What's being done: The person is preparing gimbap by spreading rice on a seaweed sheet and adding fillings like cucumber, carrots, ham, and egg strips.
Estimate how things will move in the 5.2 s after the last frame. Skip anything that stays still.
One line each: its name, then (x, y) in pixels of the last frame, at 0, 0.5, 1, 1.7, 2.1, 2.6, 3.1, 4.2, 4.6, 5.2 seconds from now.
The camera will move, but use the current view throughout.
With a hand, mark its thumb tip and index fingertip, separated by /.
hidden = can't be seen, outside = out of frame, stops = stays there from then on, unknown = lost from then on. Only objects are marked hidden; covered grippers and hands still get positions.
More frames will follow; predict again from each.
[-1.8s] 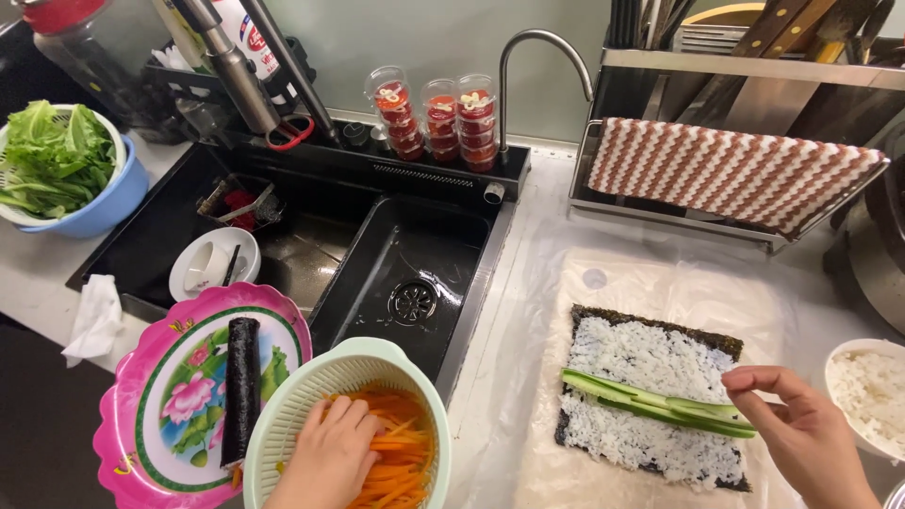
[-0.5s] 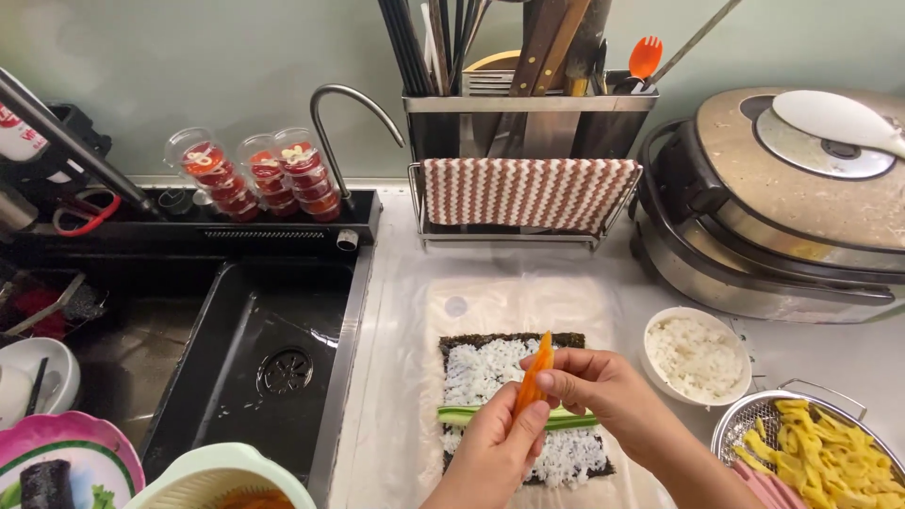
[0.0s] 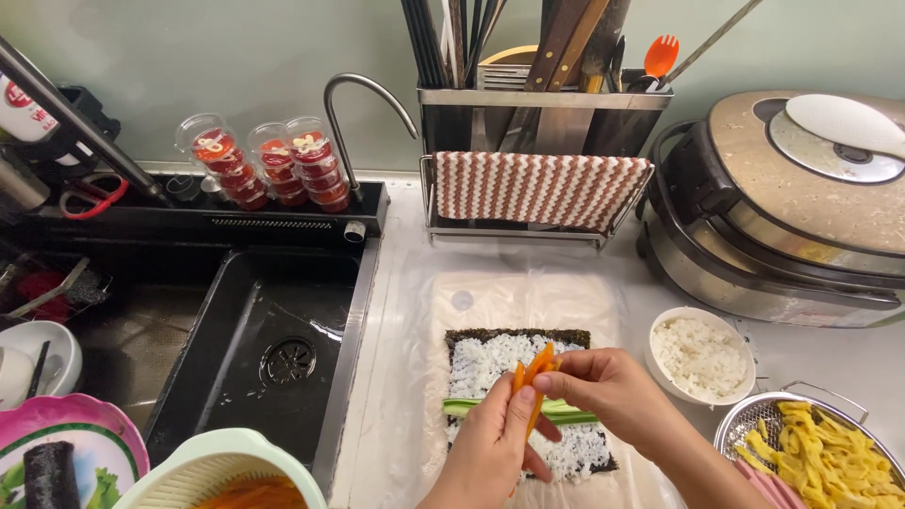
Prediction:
bunch of carrot sticks: (533, 387) (528, 405) (526, 423) (493, 356) (493, 373) (484, 391) (478, 391) stops
bunch of carrot sticks: hidden hidden hidden hidden hidden hidden hidden outside outside (327, 430)
left hand: (531, 386)/(551, 376) (521, 381)/(551, 385) (518, 375)/(556, 398) (494, 340)/(499, 338) (492, 378)/(484, 364) (446, 376)/(448, 382) (439, 384)/(442, 370) outside outside (335, 449)/(358, 426)
right hand: (535, 380)/(527, 390) (524, 375)/(515, 394) (526, 385)/(516, 383) (516, 382)/(508, 359) (506, 390)/(500, 376) (506, 401)/(501, 381) (494, 394)/(484, 382) (502, 401)/(488, 385) (503, 403)/(487, 386) (469, 420)/(455, 401)

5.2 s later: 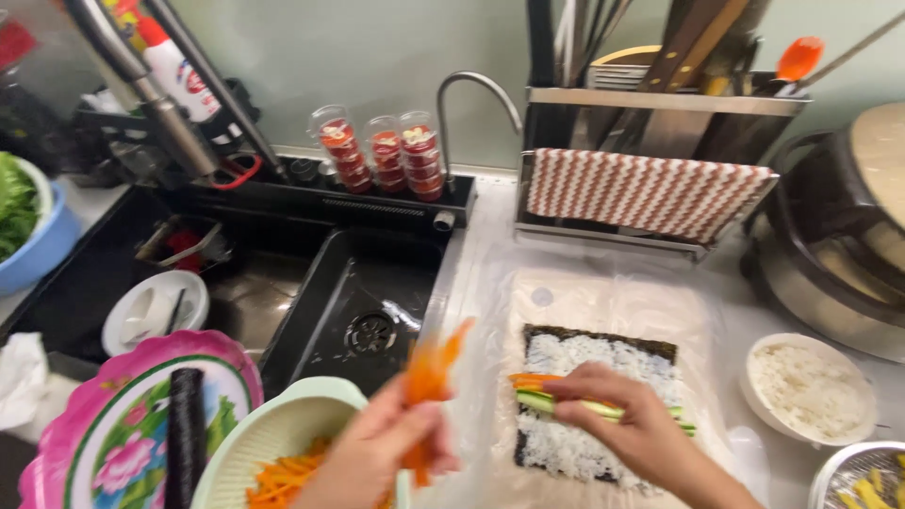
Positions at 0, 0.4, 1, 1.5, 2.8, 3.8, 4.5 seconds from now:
bunch of carrot sticks: (427, 393) (611, 401) (629, 389) (639, 398) (650, 410) (636, 441) (623, 433)
left hand: (434, 411)/(452, 395) (624, 413)/(644, 402) (639, 374)/(665, 387) (657, 389)/(672, 407) (672, 408)/(694, 424) (671, 427)/(677, 465) (618, 387)/(659, 421)
right hand: (557, 410)/(542, 390) (640, 381)/(609, 367) (668, 343)/(642, 336) (692, 336)/(679, 342) (670, 356)/(676, 366) (655, 411)/(627, 378) (660, 399)/(651, 396)

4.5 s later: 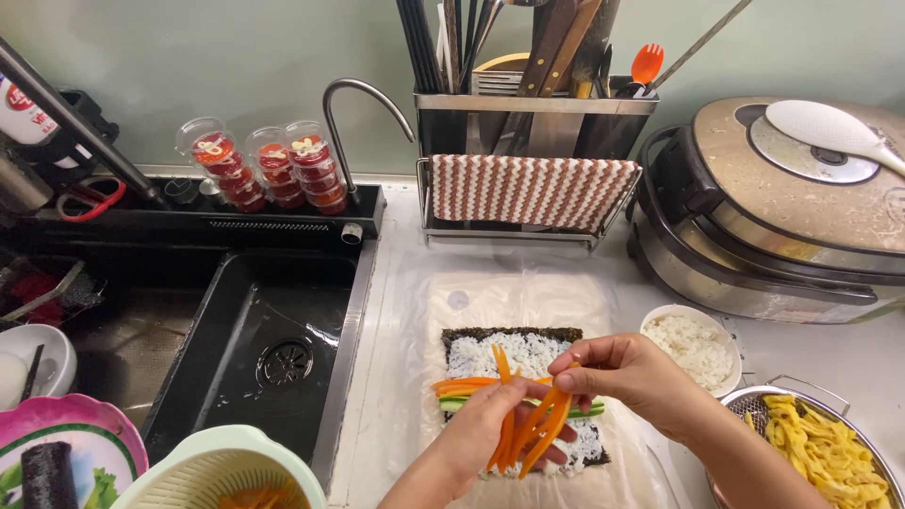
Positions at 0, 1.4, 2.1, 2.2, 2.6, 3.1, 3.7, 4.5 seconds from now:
bunch of carrot sticks: (529, 418) (534, 394) (555, 362) (554, 369) (551, 381) (543, 381) (532, 379) (550, 384)
left hand: (520, 376)/(560, 401) (569, 393)/(566, 400) (570, 381)/(550, 381) (554, 385)/(547, 372) (540, 389)/(521, 386) (538, 396)/(522, 375) (456, 351)/(471, 346) (513, 384)/(510, 366)
right hand: (558, 380)/(552, 379) (550, 362)/(543, 363) (572, 367)/(564, 350) (575, 376)/(567, 359) (570, 392)/(564, 379) (561, 391)/(556, 379) (529, 389)/(524, 363) (539, 362)/(524, 359)

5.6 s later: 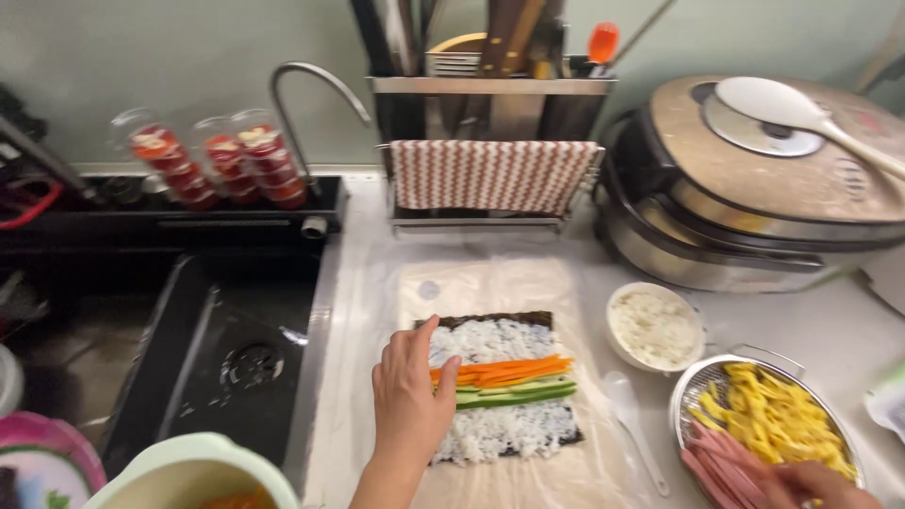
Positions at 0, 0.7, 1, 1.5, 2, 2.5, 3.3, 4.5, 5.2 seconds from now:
pink ham strips: hidden (460, 411) (461, 409) (476, 404) (499, 415) (516, 409) (475, 415) (500, 411) (502, 408)
left hand: (453, 360)/(436, 323) (431, 427)/(430, 414) (435, 427)/(433, 420) (462, 431)/(454, 422) (473, 425)/(478, 405) (510, 414)/(505, 412) (449, 424)/(426, 417) (482, 415)/(470, 417) (481, 415)/(469, 420)
right hand: (761, 473)/(771, 475) (472, 421)/(473, 422) (472, 421)/(493, 416) (475, 418)/(512, 398) (528, 414)/(524, 399) (541, 408)/(550, 397) (510, 416)/(513, 405) (548, 419)/(558, 392) (547, 407)/(557, 404)

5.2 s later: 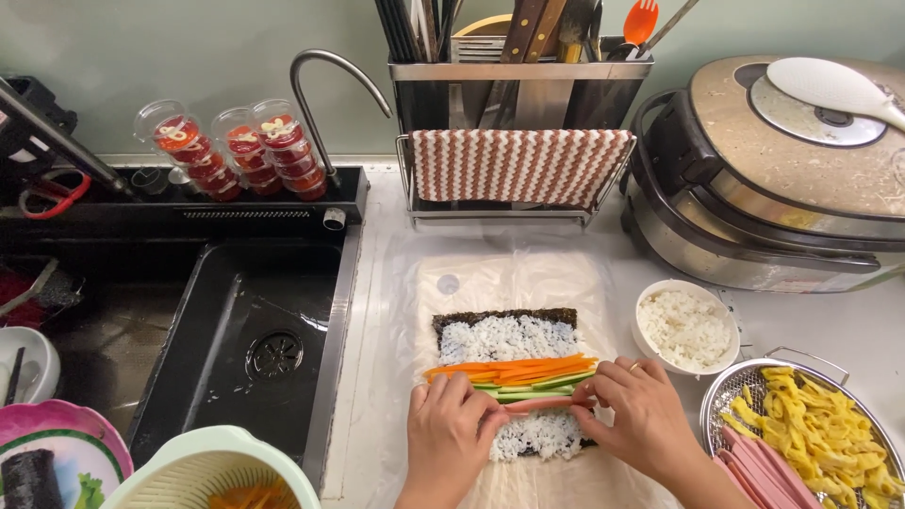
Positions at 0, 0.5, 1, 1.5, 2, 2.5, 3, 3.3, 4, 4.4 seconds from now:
yellow egg strip: hidden hidden hidden hidden (760, 412) (789, 386) (539, 398) (478, 383) (459, 380) (473, 386)
left hand: (505, 413)/(492, 417) (528, 414)/(517, 405) (531, 405)/(518, 394) (490, 393)/(488, 376) (479, 400)/(479, 384) (482, 400)/(481, 383) (549, 409)/(552, 371) (458, 386)/(466, 377) (418, 386)/(430, 358) (464, 392)/(461, 388)
right hand: (573, 406)/(583, 404) (581, 406)/(582, 398) (778, 404)/(810, 420) (773, 390)/(782, 388) (734, 417)/(746, 411) (808, 391)/(791, 395) (553, 402)/(538, 380) (498, 381)/(494, 384) (480, 382)/(476, 378) (486, 382)/(490, 384)

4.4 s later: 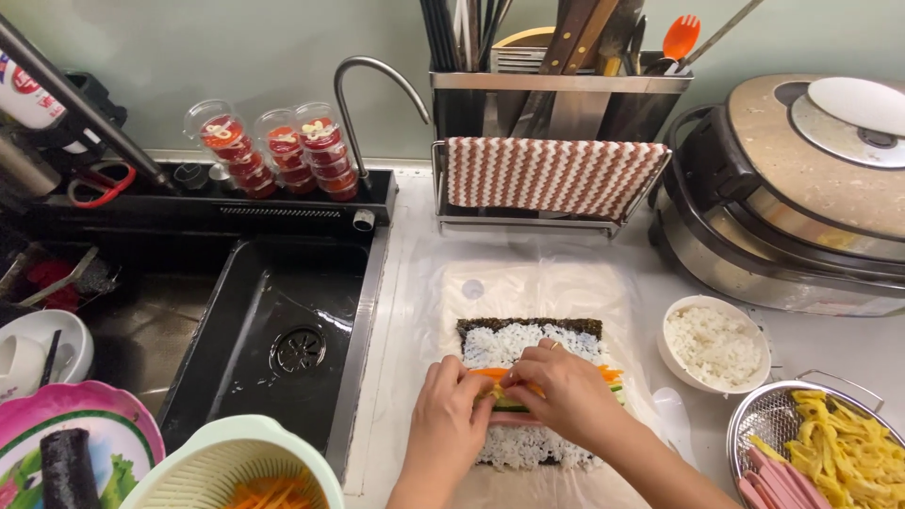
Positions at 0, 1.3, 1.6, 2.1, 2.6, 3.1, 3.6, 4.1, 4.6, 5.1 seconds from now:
yellow egg strip: hidden hidden hidden (856, 461) (878, 415) (631, 387) (553, 373) (573, 379) (588, 382) (580, 379)
left hand: (488, 397)/(485, 393) (774, 482)/(817, 465) (637, 433)/(660, 421) (522, 412)/(531, 387) (517, 403)/(525, 378) (637, 415)/(621, 365) (529, 382)/(533, 374) (518, 391)/(526, 381) (541, 399)/(535, 376) (584, 384)/(581, 376)
right hand: (510, 388)/(514, 390) (877, 428)/(876, 426) (794, 447)/(795, 423) (843, 480)/(831, 463) outside/(897, 412) (643, 388)/(636, 377) (563, 372)/(555, 370) (581, 374)/(571, 366) (610, 364)/(596, 346) (593, 379)/(586, 371)

